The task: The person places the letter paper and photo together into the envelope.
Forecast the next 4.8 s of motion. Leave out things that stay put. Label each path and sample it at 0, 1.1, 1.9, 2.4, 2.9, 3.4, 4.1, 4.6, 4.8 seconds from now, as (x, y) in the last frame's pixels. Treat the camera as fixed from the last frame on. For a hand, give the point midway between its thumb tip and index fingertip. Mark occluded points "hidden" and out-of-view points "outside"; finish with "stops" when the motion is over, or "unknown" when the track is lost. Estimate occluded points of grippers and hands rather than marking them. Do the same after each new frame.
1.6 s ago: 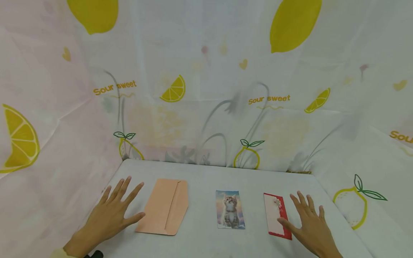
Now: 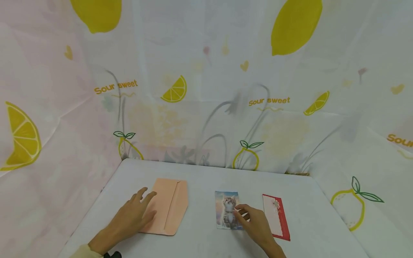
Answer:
left hand: (152, 203) (164, 206) (167, 208) (168, 210) (168, 210) (167, 211) (170, 214) stops
right hand: (230, 211) (189, 211) (175, 213) stops

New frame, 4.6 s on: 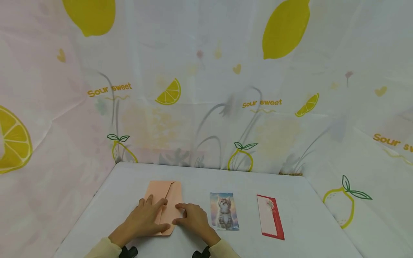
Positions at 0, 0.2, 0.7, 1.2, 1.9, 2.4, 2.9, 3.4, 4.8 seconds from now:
kitten photo: (224, 211) (224, 211) (224, 211) (224, 211) (224, 211) (225, 210) (227, 210) (226, 212) (211, 206)
right hand: (170, 215) (170, 214) (177, 211) (206, 211) (230, 214) (232, 215) (237, 215) (235, 216) (219, 209)

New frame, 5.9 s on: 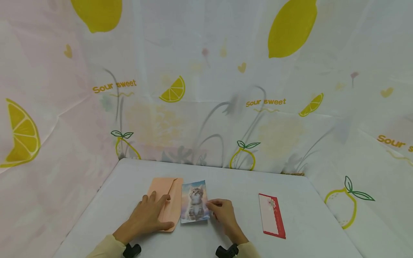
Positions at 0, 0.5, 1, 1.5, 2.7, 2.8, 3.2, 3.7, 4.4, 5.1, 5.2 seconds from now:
kitten photo: (195, 202) (187, 202) (181, 201) (174, 202) (170, 203) stops
right hand: (203, 205) (195, 204) (188, 204) (178, 205) (168, 206) (168, 205) (166, 207) (168, 206) (204, 205) (239, 209) (243, 210)

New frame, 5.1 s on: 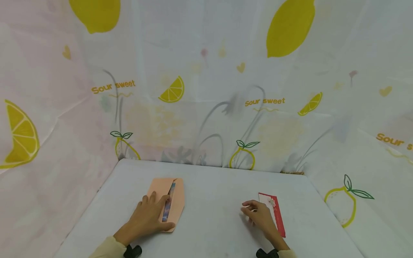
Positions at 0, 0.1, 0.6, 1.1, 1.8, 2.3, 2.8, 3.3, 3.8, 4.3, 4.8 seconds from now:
red-bordered letter paper: (272, 214) (272, 214) (272, 214) (271, 215) (271, 214) (271, 215) (268, 215) (263, 211) (260, 209) (252, 209) (244, 208)
right hand: (238, 208) (243, 209) (261, 215) (271, 218) (275, 225) (276, 225) (275, 220) (271, 215) (267, 212) (260, 211) (251, 209)

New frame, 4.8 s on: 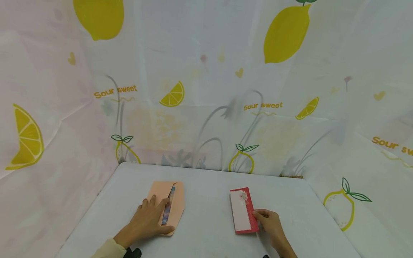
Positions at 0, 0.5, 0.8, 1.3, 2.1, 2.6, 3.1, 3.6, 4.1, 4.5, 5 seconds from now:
red-bordered letter paper: (243, 211) (237, 210) (234, 210) (227, 207) (210, 207) (200, 206) (193, 205) (187, 205) (182, 205) (178, 205) (175, 205)
right hand: (250, 212) (244, 212) (241, 211) (233, 209) (216, 208) (206, 207) (198, 207) (192, 206) (188, 207) (182, 208) (176, 208)

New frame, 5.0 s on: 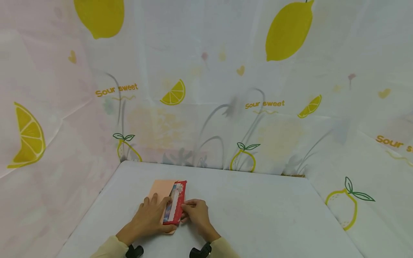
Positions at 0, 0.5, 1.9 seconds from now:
right hand: (177, 206) (172, 207) (166, 208)

